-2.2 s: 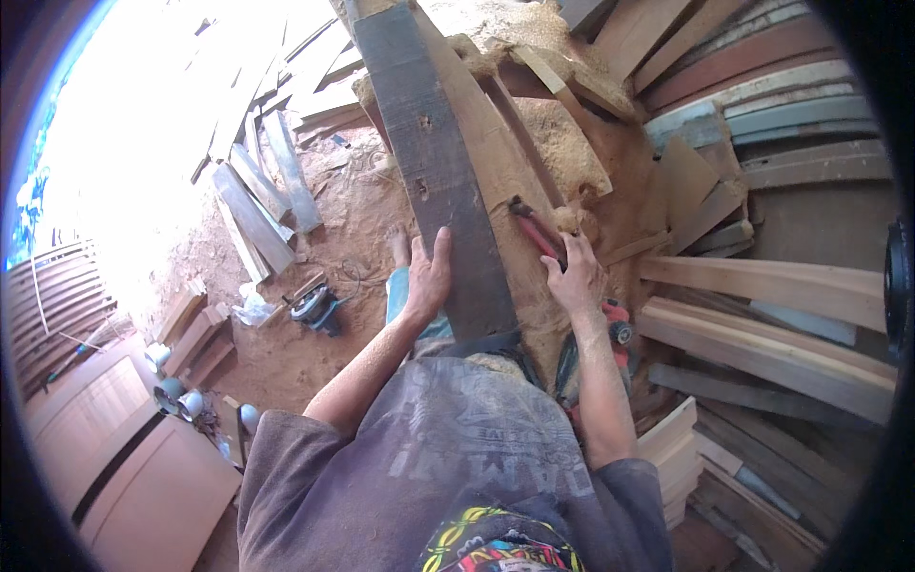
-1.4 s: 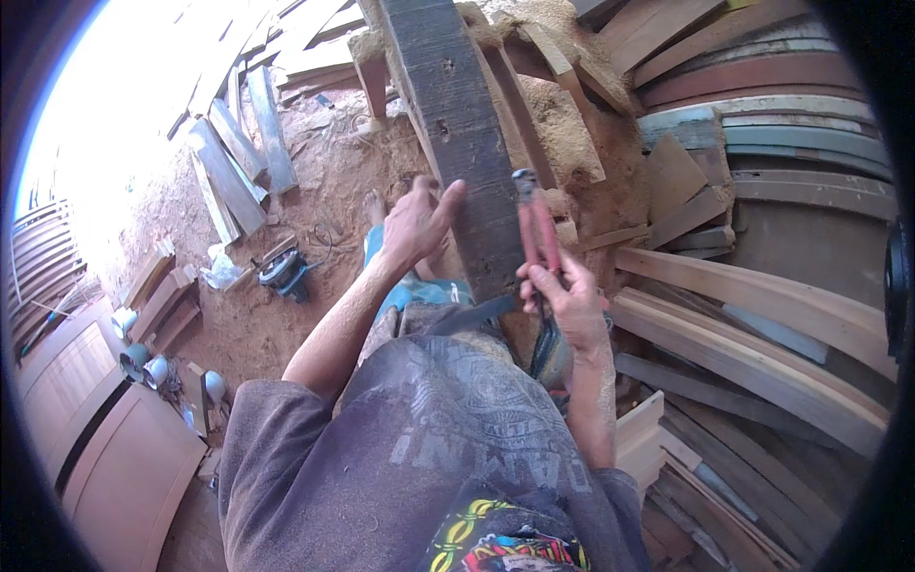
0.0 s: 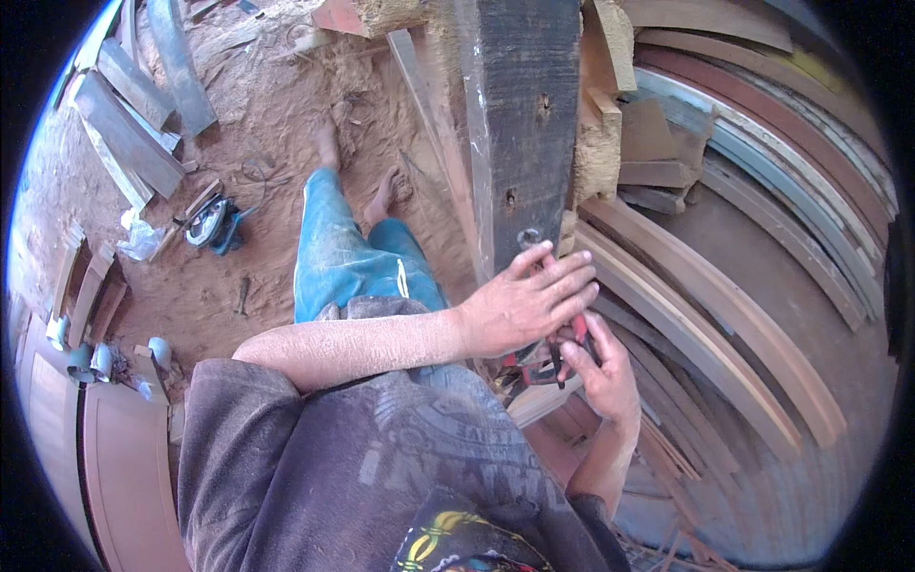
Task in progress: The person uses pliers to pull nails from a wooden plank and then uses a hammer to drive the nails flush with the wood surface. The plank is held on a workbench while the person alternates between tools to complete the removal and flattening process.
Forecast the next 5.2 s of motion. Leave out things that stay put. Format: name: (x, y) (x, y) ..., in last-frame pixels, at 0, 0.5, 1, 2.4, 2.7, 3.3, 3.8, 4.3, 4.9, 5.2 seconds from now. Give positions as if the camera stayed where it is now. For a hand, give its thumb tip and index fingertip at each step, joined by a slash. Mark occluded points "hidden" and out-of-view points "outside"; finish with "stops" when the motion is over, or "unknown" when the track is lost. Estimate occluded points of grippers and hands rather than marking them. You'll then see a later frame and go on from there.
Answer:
red-handled pincer pliers: (560, 303) (582, 251) (594, 235) (613, 153) (616, 123) (600, 207) (602, 209) (601, 183) (582, 128) (600, 135)
left hand: (555, 321)/(590, 286) (577, 269)/(609, 223) (612, 241)/(624, 204) (619, 152)/(582, 122) (610, 121)/(576, 107) (607, 210)/(630, 174) (625, 213)/(635, 167) (628, 168)/(601, 143) (601, 121)/(568, 87) (607, 136)/(585, 110)
right hand: (565, 347)/(565, 306) (598, 284)/(593, 239) (620, 252)/(620, 225) (730, 129)/(665, 146) (712, 72)/(664, 110) (679, 235)/(685, 187) (692, 235)/(711, 178) (755, 159)/(692, 173) (703, 62)/(657, 106) (708, 75)/(678, 96)

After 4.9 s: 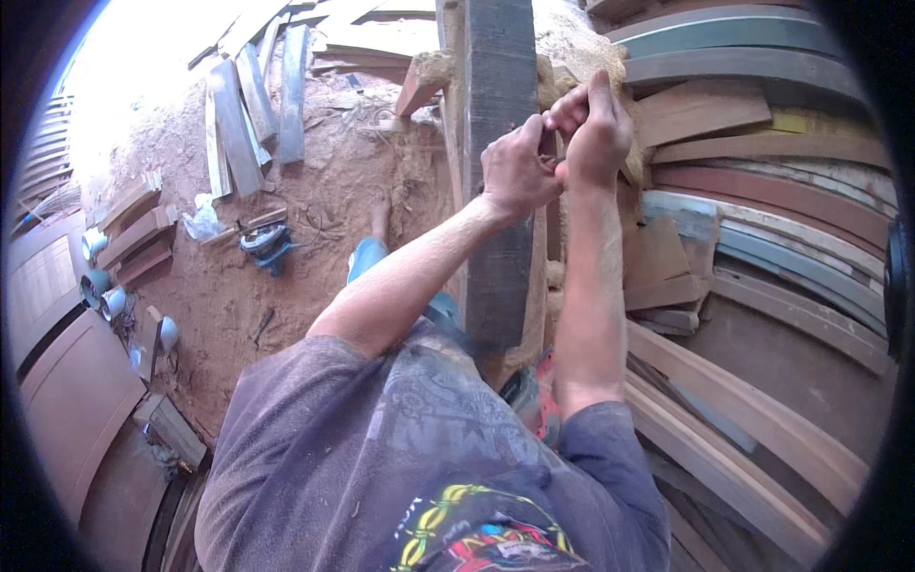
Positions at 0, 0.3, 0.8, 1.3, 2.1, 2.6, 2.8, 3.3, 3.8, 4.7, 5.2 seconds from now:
red-handled pincer pliers: (548, 146) (562, 151) (590, 215) (564, 196) (525, 145) (575, 201) (579, 217) (577, 203) (570, 198) (565, 224) (574, 211)
left hand: (570, 155)/(545, 130) (577, 167)/(557, 145) (613, 238)/(622, 180) (595, 224)/(576, 137) (565, 148)/(540, 133) (593, 212)/(598, 179) (594, 225)/(600, 197) (595, 209)/(598, 177) (587, 210)/(591, 170) (589, 235)/(591, 216) (593, 230)/(603, 180)
right hand: (604, 71)/(581, 105) (611, 79)/(598, 100) (642, 225)/(670, 192) (597, 197)/(631, 145) (544, 53)/(533, 119) (600, 162)/(605, 153) (632, 200)/(627, 186) (636, 192)/(633, 164) (620, 179)/(622, 155) (638, 229)/(627, 204) (639, 215)/(638, 181)

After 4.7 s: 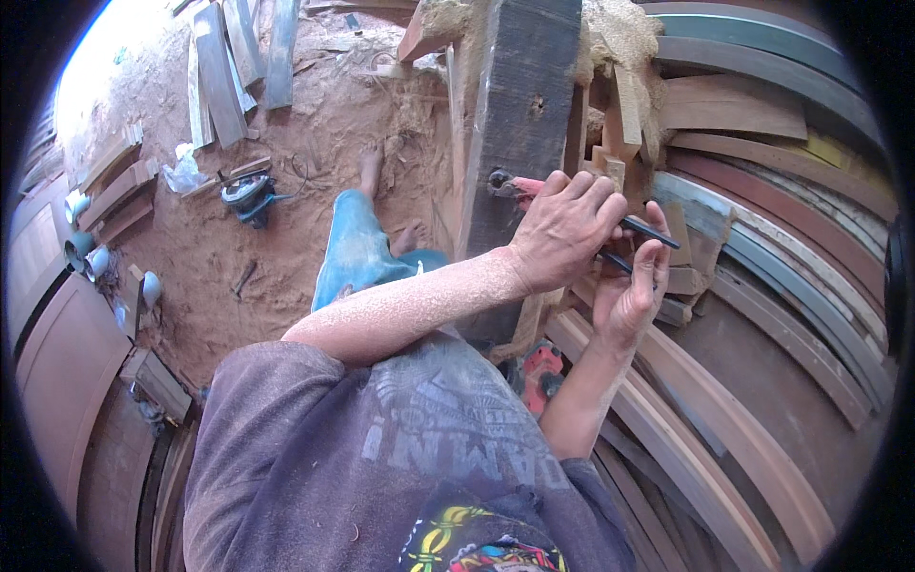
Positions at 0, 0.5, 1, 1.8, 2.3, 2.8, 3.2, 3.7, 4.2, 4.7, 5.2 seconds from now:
red-handled pincer pliers: (575, 217) (589, 208) (579, 195) (561, 187) (543, 187) (509, 142) (506, 87) (557, 135) (589, 272) stops
left hand: (600, 232)/(607, 213) (607, 229)/(630, 178) (603, 220)/(612, 142) (608, 205)/(593, 118) (590, 206)/(573, 121) (572, 155)/(552, 120) (543, 103)/(540, 86) (582, 164)/(573, 128) (517, 332)/(547, 287) unknown
right hand: (659, 242)/(649, 204) (666, 234)/(670, 188) (641, 207)/(657, 156) (616, 193)/(649, 133) (567, 176)/(610, 110) (483, 50)/(491, 103) (463, 18)/(465, 69) (563, 80)/(556, 89) (662, 289)/(640, 264) (627, 287)/(599, 263) (658, 298)/(625, 257)

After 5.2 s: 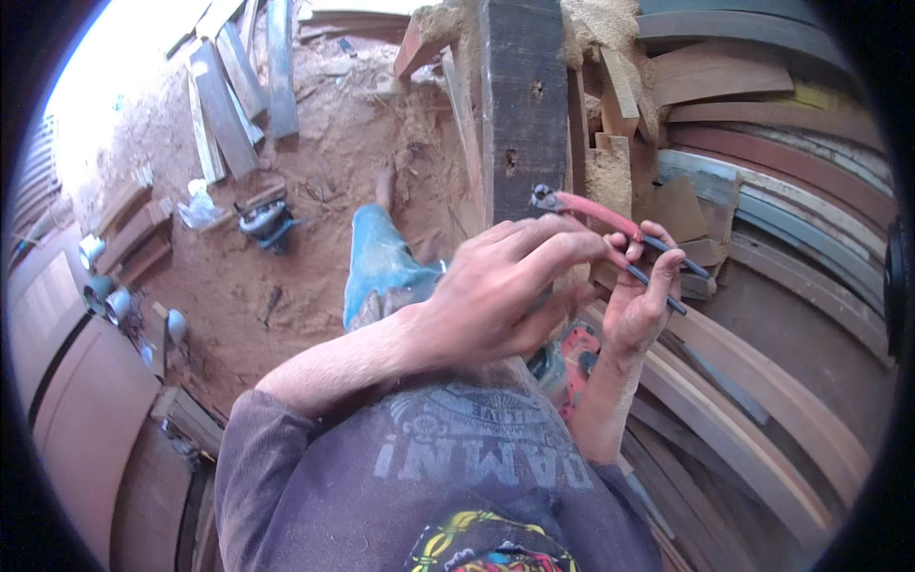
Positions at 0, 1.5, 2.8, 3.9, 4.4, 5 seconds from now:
red-handled pincer pliers: (612, 236) (570, 127) (560, 321) (432, 213) (448, 233) (448, 226)
wooden-handled hatchet hammer: hidden hidden hidden (509, 437) (622, 362) (631, 220)
left hand: (580, 302)/(610, 248) (614, 135)/(569, 115) (493, 152)/(485, 142) (478, 198)/(458, 196) (496, 240)/(484, 220) (501, 247)/(481, 196)
right hand: (681, 254)/(644, 222) (638, 33)/(601, 76) (572, 339)/(567, 321) (505, 434)/(519, 434) (608, 375)/(601, 363) (579, 207)/(581, 214)

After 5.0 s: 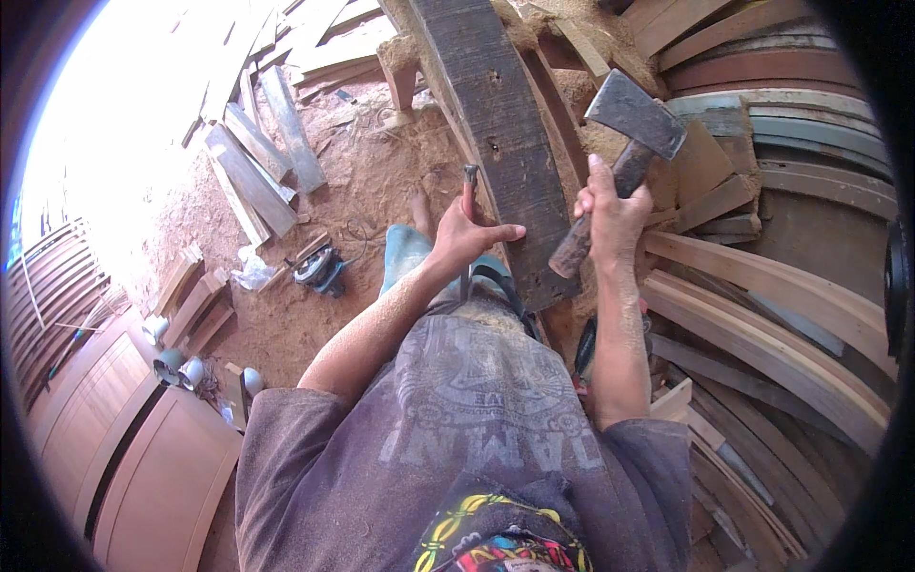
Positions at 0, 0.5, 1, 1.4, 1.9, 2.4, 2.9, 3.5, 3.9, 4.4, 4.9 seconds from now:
red-handled pincer pliers: (467, 226) (465, 227) (449, 223) (398, 231) (495, 243) (536, 271) (497, 251) (442, 190) (439, 184) (447, 190) (444, 204)
wooden-handled hatchet hammer: (626, 164) (581, 164) (678, 318) (609, 404) hidden hidden hidden hidden hidden hidden hidden
left hand: (519, 231)/(491, 191) (515, 228)/(489, 187) (489, 218)/(469, 211) (423, 192)/(415, 205) (516, 230)/(514, 256) (565, 238)/(563, 288) (489, 110)/(479, 124) (490, 34)/(486, 23) (483, 33)/(476, 22) (474, 27)/(470, 15) (468, 19)/(466, 12)
right hand: (572, 169)/(579, 176) (547, 179)/(558, 182) (652, 327)/(658, 327) (595, 406)/(614, 408) (618, 413)/(635, 414) (497, 321)/(491, 304) (478, 271)/(460, 265) (437, 201)/(409, 190) (439, 200)/(397, 175) (437, 197)/(403, 183) (435, 213)/(411, 202)

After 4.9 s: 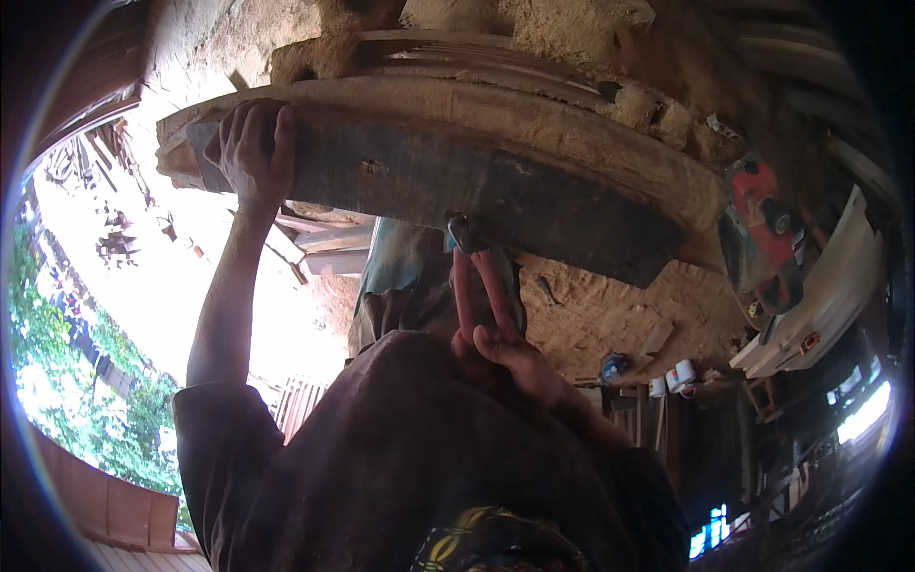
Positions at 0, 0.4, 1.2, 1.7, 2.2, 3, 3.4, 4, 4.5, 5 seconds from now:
red-handled pincer pliers: (480, 286) (476, 288) (439, 282) (452, 298) (447, 303) (450, 291) (475, 294) (495, 284) (497, 284) (496, 297)
left hand: (287, 108)/(279, 101) (293, 104)/(284, 97) (323, 114)/(305, 109) (325, 110)/(310, 106) (320, 95)/(309, 84) (411, 227)/(438, 188) (476, 298)/(506, 292) (494, 295)/(527, 282) (497, 289)/(525, 285) (494, 309)/(523, 295)
right hand: (476, 325)/(457, 308) (480, 282)/(476, 236) (421, 290)/(402, 321) (420, 302)/(416, 286) (429, 321)/(446, 285) (467, 298)/(427, 291) (437, 346)/(491, 319) (483, 338)/(519, 312) (486, 334)/(531, 310) (472, 337)/(527, 320)

